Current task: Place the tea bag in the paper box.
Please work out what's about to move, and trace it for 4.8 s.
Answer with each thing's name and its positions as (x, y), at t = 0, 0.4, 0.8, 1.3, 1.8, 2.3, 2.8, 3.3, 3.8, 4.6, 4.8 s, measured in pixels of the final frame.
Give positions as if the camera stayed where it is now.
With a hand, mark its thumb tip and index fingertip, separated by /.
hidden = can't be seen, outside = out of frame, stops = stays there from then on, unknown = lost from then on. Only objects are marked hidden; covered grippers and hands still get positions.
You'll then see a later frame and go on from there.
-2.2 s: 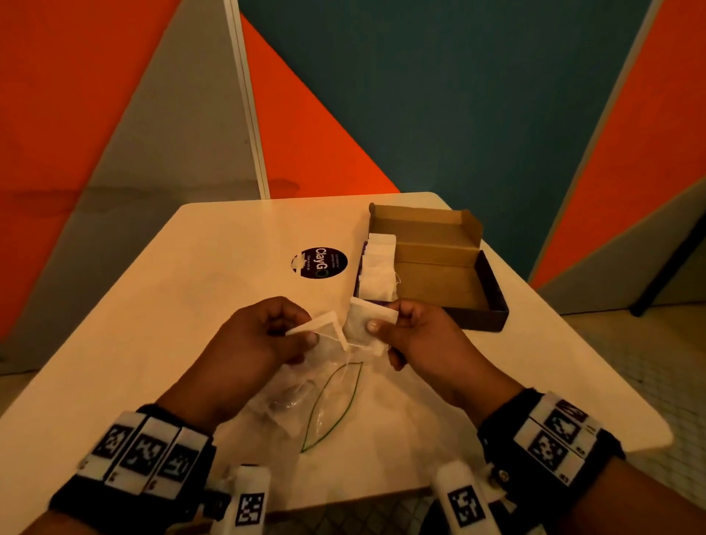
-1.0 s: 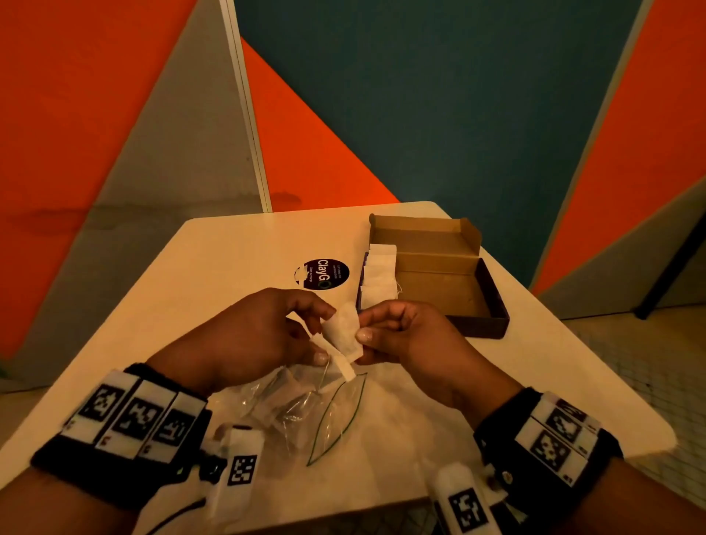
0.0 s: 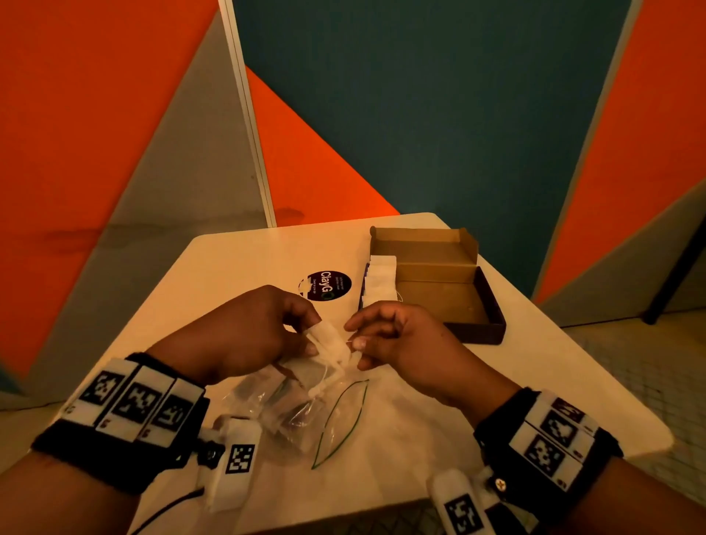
white tea bags: (322, 355) (285, 321) (316, 348) (289, 328) (339, 350) (346, 352) (351, 363) (335, 365) (280, 374) (279, 358) (263, 361)
left hand: (314, 348)/(325, 343) (285, 327)/(294, 315) (312, 352)/(320, 342) (291, 328)/(301, 323) (328, 354)/(333, 341) (337, 352)/(340, 341) (332, 359)/(328, 334) (334, 338)/(351, 324) (290, 349)/(296, 353) (295, 336)/(292, 340) (268, 342)/(269, 340)
right hand: (356, 338)/(345, 327) (380, 346)/(367, 334) (360, 318)/(339, 316) (380, 345)/(368, 351) (366, 318)/(354, 286) (361, 345)/(355, 322) (379, 334)/(352, 331) (340, 355)/(336, 354) (371, 358)/(361, 360) (353, 359)/(345, 360) (396, 329)/(376, 330)

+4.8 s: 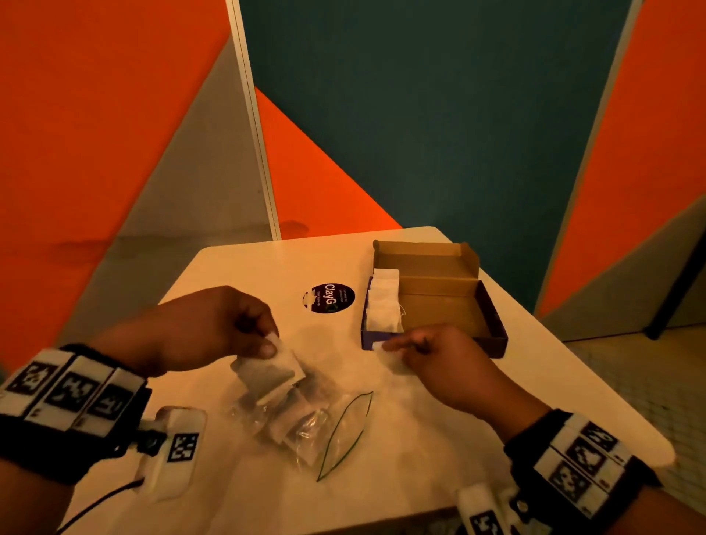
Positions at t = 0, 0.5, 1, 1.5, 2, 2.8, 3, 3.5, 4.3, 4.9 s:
white tea bags: (270, 372) (338, 410) (349, 387) (348, 384) (348, 382) (382, 314) stops
left hand: (276, 353)/(277, 351) (334, 392)/(329, 389) (340, 373)/(332, 374) (338, 377)/(337, 370) (334, 371)/(332, 366) (317, 454)/(320, 388) stops
right hand: (400, 342)/(380, 343) (347, 380)/(333, 368) (355, 382)/(348, 343) (357, 382)/(347, 349) (354, 380)/(355, 371) (386, 313)/(389, 307) (382, 320)/(386, 313) (388, 329)/(388, 324) (384, 328)/(387, 324) (387, 321)/(394, 304)

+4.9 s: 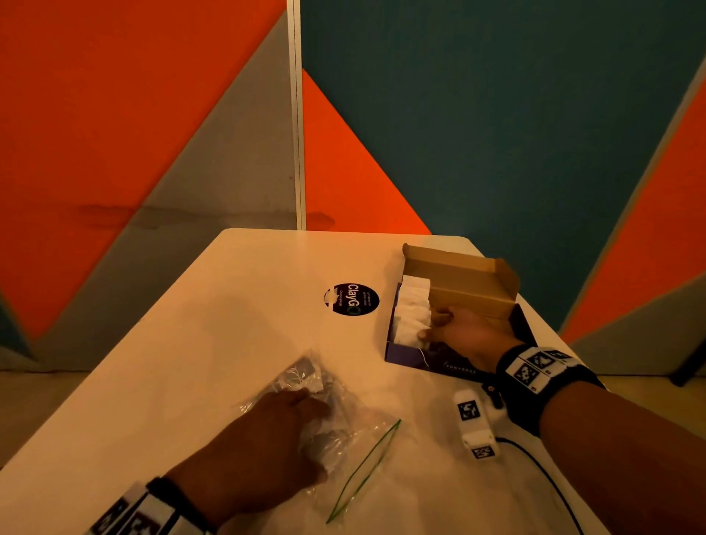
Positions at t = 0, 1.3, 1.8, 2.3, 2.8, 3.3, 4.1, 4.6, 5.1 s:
clear zip bag with green seal: (335, 425) (325, 422) (319, 421) (320, 423) (323, 427) (326, 425) (330, 430) stops
left hand: (333, 471)/(337, 396) (299, 427)/(326, 399) (302, 413)/(319, 397) (303, 417)/(320, 405) (304, 419)/(319, 404) (310, 425)/(321, 403) (304, 419)/(321, 402) (305, 419)/(320, 401) (305, 424)/(320, 406)
right hand: (416, 334)/(425, 317) (361, 442)/(342, 418) (338, 436)/(330, 427) (336, 450)/(338, 419) (350, 441)/(329, 431) (347, 453)/(337, 428) (367, 423)/(369, 438) (363, 445)/(352, 408) (354, 427)/(343, 409)

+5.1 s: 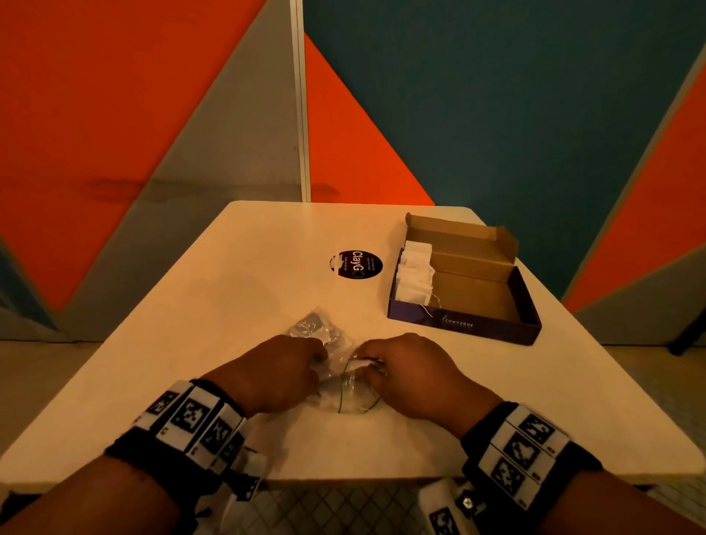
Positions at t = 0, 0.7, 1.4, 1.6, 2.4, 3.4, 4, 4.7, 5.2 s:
white tea bags: (363, 370) (409, 309) (394, 320) (392, 325) (346, 328) (335, 311) (359, 318) (370, 331) (372, 344)
clear zip bag with green seal: (334, 367) (356, 379) stops
left hand: (314, 366)/(328, 354) (370, 317)/(362, 307) (386, 315)/(387, 281) (389, 321)/(384, 276) (352, 316)/(345, 314) (346, 296)/(349, 289) (358, 309)/(356, 305) (357, 309)/(355, 291) (381, 331)/(374, 314)
right hand: (358, 367)/(349, 354) (412, 306)/(401, 287) (411, 307)/(410, 301) (396, 322)/(406, 316) (406, 339)/(401, 341) (407, 319)/(397, 330) (389, 292)/(386, 275) (406, 317)/(384, 324) (378, 312)/(371, 320)

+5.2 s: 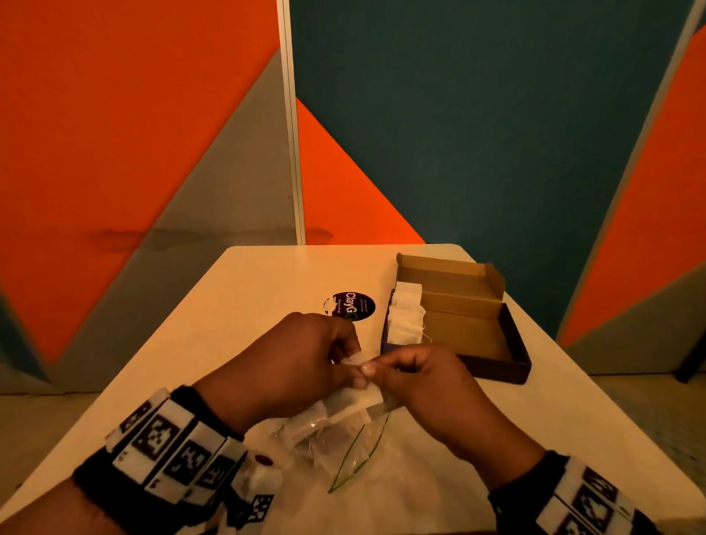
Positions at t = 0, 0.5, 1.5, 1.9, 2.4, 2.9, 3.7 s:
white tea bags: (360, 395) (323, 379) (362, 381) (345, 384) (366, 380) (363, 376) (376, 361)
left hand: (369, 382)/(361, 365) (335, 358)/(334, 361) (351, 364)/(351, 365) (342, 365)/(338, 359) (364, 343)/(356, 339) (356, 360)/(351, 342) (365, 357)/(345, 336)
right hand: (365, 362)/(358, 370) (411, 344)/(400, 343) (345, 390)/(348, 385) (382, 370)/(368, 369) (365, 388)/(354, 391) (373, 358)/(364, 331) (389, 343)/(383, 343)

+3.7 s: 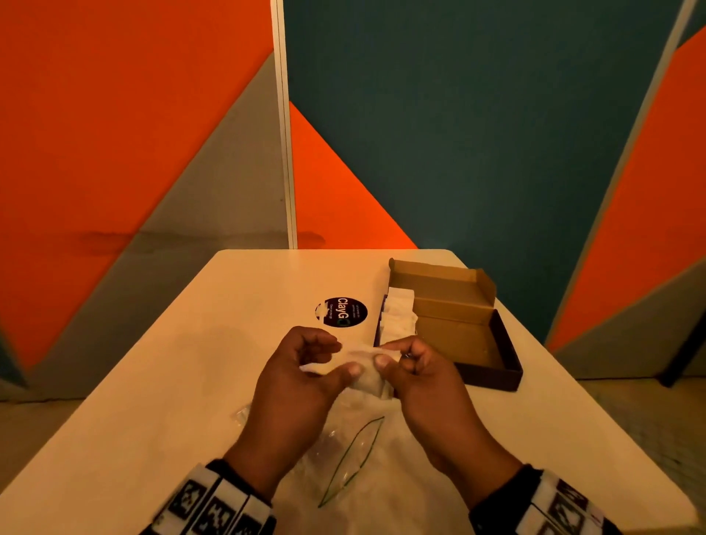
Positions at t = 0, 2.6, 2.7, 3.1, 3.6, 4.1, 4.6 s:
white tea bags: (368, 371) (426, 305) stops
white tea bags: hidden hidden hidden hidden (340, 404) (352, 417) (375, 398)
clear zip bag with green seal: (338, 451) hidden (313, 368) (346, 362) (303, 393) (288, 401) (322, 430)
right hand: (382, 351)/(376, 351) (443, 284)/(439, 278) (427, 275)/(422, 273) (351, 438)/(318, 409) (345, 416)/(327, 396) (348, 425)/(340, 403) (369, 408)/(372, 378)

